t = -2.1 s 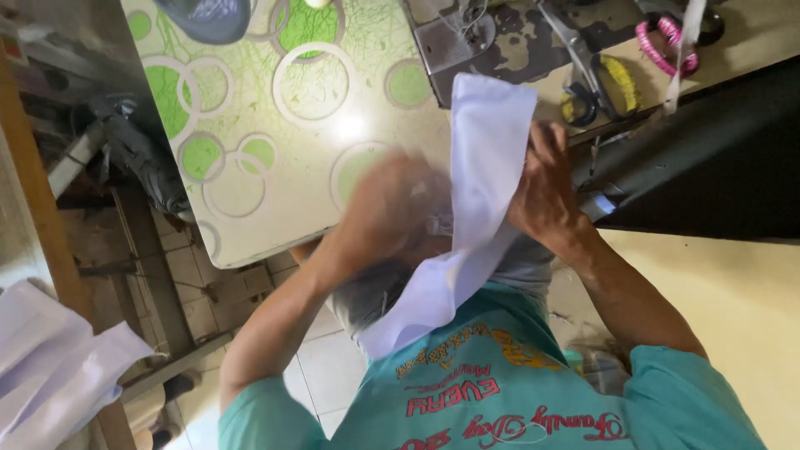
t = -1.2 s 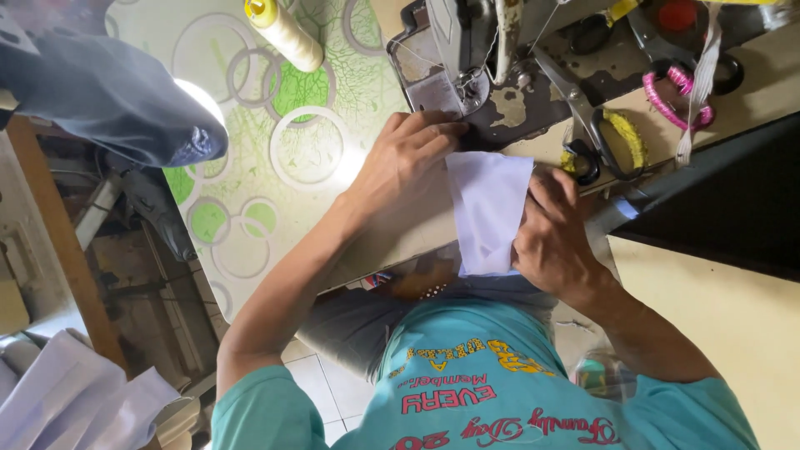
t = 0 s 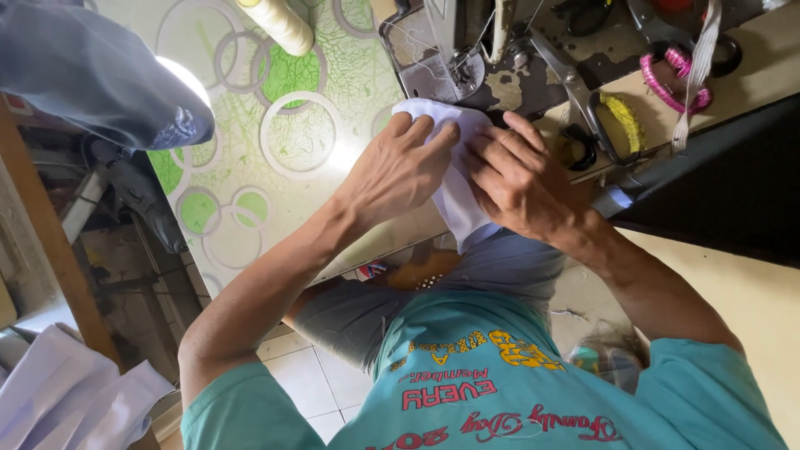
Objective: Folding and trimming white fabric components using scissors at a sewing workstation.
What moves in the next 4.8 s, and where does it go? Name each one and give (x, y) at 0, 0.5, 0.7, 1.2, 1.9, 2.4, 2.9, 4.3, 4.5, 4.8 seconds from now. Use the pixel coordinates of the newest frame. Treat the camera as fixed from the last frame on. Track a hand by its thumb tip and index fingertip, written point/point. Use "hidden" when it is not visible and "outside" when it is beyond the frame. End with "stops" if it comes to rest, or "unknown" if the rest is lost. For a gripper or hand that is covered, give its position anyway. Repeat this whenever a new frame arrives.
white fabric piece: (458, 181) (476, 164) (475, 150) (484, 143) (481, 144) (484, 146) (489, 144) (480, 145) (485, 149) (485, 151)
left hand: (438, 153)/(432, 160) (440, 106)/(429, 94) (437, 96)/(446, 87) (422, 94)/(438, 93) (412, 79)/(425, 69) (427, 83)/(441, 69) (432, 97)/(449, 80) (429, 100)/(441, 82) (432, 115)/(456, 106) (454, 147)/(466, 151)
right hand: (465, 175)/(461, 159) (465, 125)/(453, 110) (482, 115)/(466, 92) (464, 75)/(500, 83) (479, 51)/(507, 44) (487, 55)/(517, 60) (496, 66)/(524, 70) (782, 6)/outside (664, 87)/(704, 66) (517, 170)/(496, 166)

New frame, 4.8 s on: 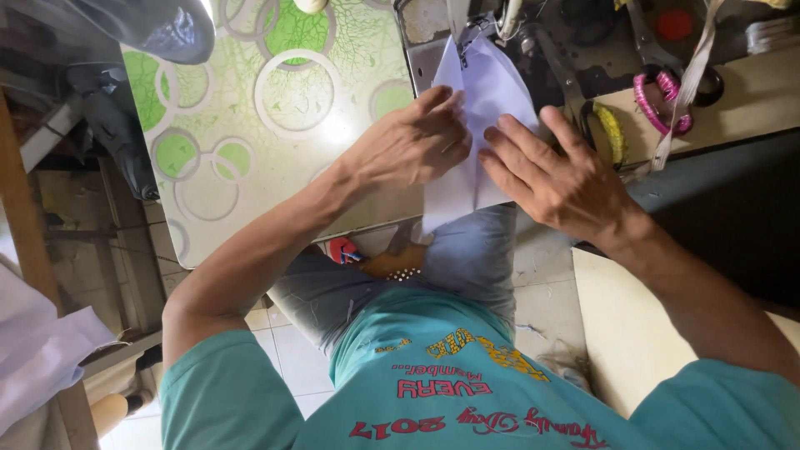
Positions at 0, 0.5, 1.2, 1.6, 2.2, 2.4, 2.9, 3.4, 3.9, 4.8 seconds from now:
white fabric piece: (478, 138) (482, 140) (484, 138) (481, 136) (485, 129) (485, 127) (483, 134) (484, 127) (482, 123) (479, 112)
left hand: (448, 129)/(459, 135) (443, 133)/(452, 126) (444, 142)/(450, 134) (446, 130)/(461, 115) (441, 111)/(456, 97) (438, 133)/(467, 115) (430, 160)/(450, 146) (436, 168)/(465, 131) (420, 148)/(460, 122) (412, 123)/(462, 92)
right hand: (505, 160)/(485, 153) (552, 161)/(526, 157) (537, 152)/(519, 159) (536, 142)/(517, 148) (548, 119)/(519, 122) (541, 127)/(515, 114) (545, 162)/(517, 158) (556, 156)/(522, 157) (554, 141)/(520, 147) (542, 121)/(510, 117)

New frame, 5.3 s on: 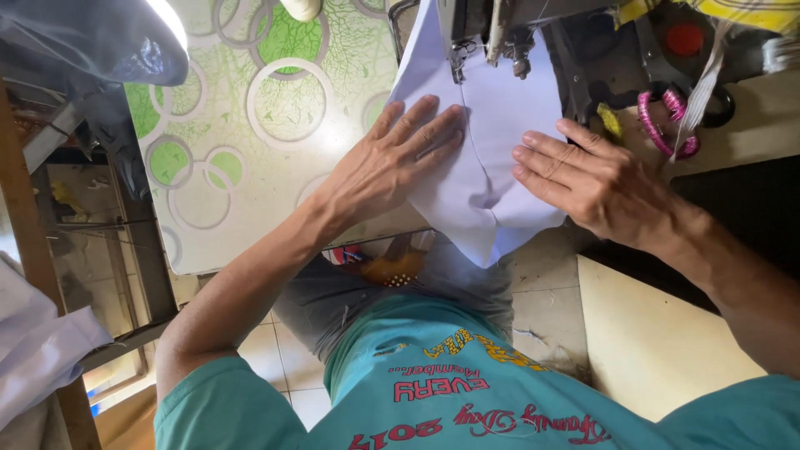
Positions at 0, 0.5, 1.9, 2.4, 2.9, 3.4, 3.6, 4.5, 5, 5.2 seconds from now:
left hand: (418, 163)/(459, 134) (408, 147)/(456, 120) (420, 143)/(457, 114) (409, 142)/(451, 98) (419, 131)/(449, 99) (415, 125)/(451, 93) (412, 127)/(453, 98) (415, 127)/(456, 99) (415, 134)/(461, 107) (423, 148)/(452, 119)
right hand: (549, 172)/(516, 169) (553, 153)/(515, 158) (523, 167)/(514, 141) (476, 156)/(479, 93) (477, 155)/(471, 102) (475, 147)/(477, 90) (476, 159)/(484, 106) (481, 162)/(489, 109) (482, 156)/(487, 106) (489, 162)/(489, 129)

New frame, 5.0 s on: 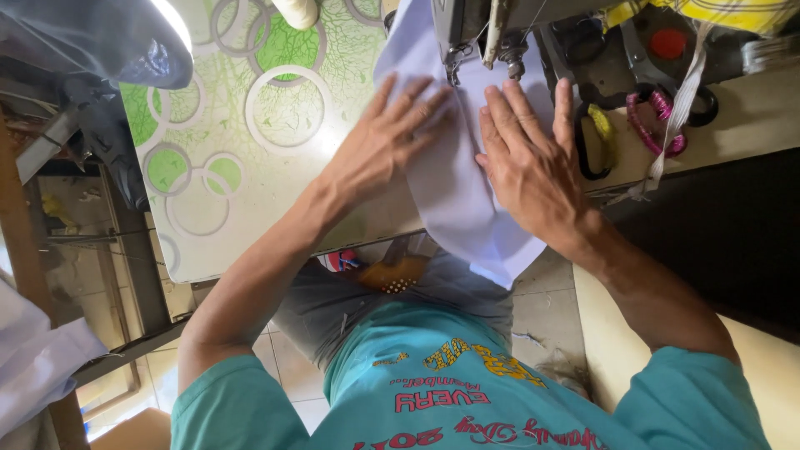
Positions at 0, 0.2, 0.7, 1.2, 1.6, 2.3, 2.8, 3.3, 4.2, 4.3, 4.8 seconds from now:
white fabric piece: (466, 131) (465, 133) (466, 130) (466, 126) (469, 127) (469, 134) (466, 130) (462, 118) (462, 108) stops
left hand: (412, 138)/(456, 111) (419, 152)/(448, 123) (423, 121)/(446, 89) (445, 88)/(431, 32) (443, 86)/(431, 30) (456, 123)/(438, 66) (453, 127)/(442, 70) (446, 107)/(437, 50) (449, 133)/(439, 75) stops
right hand: (477, 158)/(481, 109) (485, 164)/(484, 131) (488, 170)/(467, 140) (486, 166)/(473, 143) (487, 169)/(472, 144) (475, 170)/(477, 119) (478, 190)/(469, 142) (473, 169)/(465, 125) (491, 180)/(473, 142) stops

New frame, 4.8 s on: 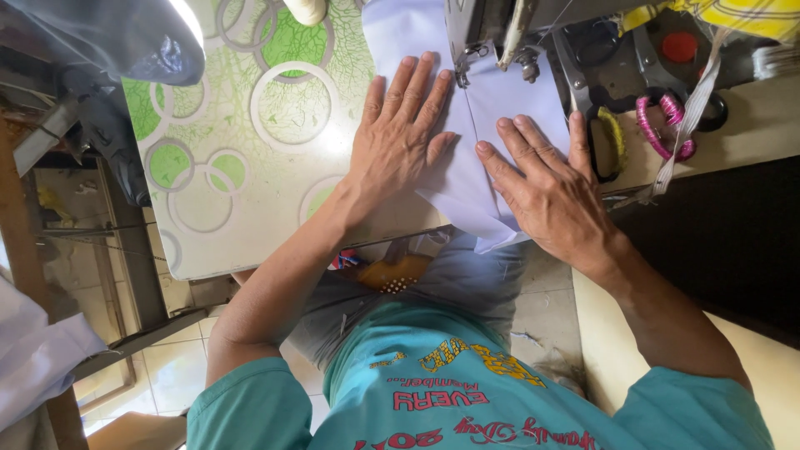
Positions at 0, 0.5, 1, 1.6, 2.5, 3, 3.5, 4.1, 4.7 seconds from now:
white fabric piece: (469, 106) (465, 95) (457, 99) (461, 99) (465, 97) (464, 97) (469, 98) (470, 93) (470, 88)
left hand: (454, 133)/(446, 73) (448, 106)/(442, 45) (454, 202)/(439, 207) (469, 162)/(471, 120) (450, 151)/(465, 107) (456, 179)/(465, 108) (447, 150)/(459, 103) (460, 152)/(457, 97) (448, 139)/(461, 105)
right hand: (496, 180)/(480, 146) (487, 157)/(475, 120) (479, 230)/(494, 191) (485, 226)/(475, 150) (469, 75)/(485, 63) (482, 68)/(491, 83) (503, 174)/(482, 149) (510, 170)/(485, 156) (521, 181)/(493, 157)

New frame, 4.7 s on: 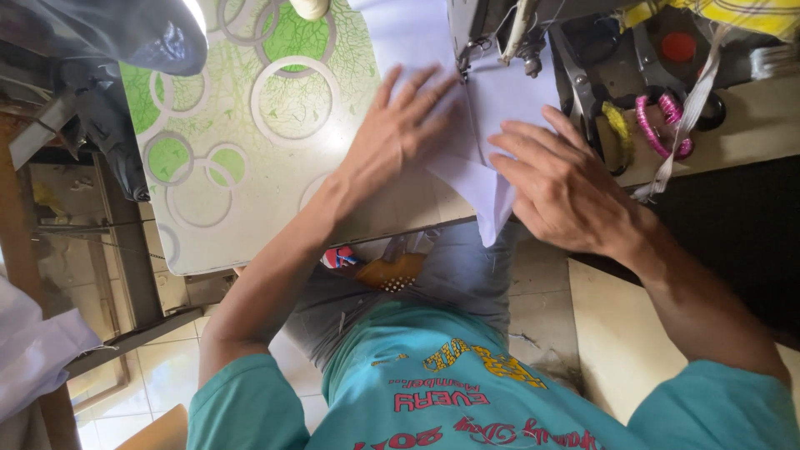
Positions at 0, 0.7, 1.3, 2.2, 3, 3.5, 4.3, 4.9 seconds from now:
white fabric piece: (469, 90) (463, 93) (464, 92) (460, 90) (459, 89) (465, 87) (460, 72) (446, 61)
left hand: (447, 140)/(460, 107) (447, 135)/(461, 102) (452, 134)/(453, 94) (453, 185)/(467, 178) (460, 150)/(452, 159) (440, 130)/(461, 117) (433, 116)/(453, 87) (446, 131)/(472, 139)
right hand: (519, 182)/(491, 158) (481, 184)/(482, 137) (476, 192)/(474, 144) (530, 176)/(511, 184) (518, 149)/(499, 160) (511, 156)/(482, 157) (508, 128)/(476, 127) (508, 142)/(502, 154)

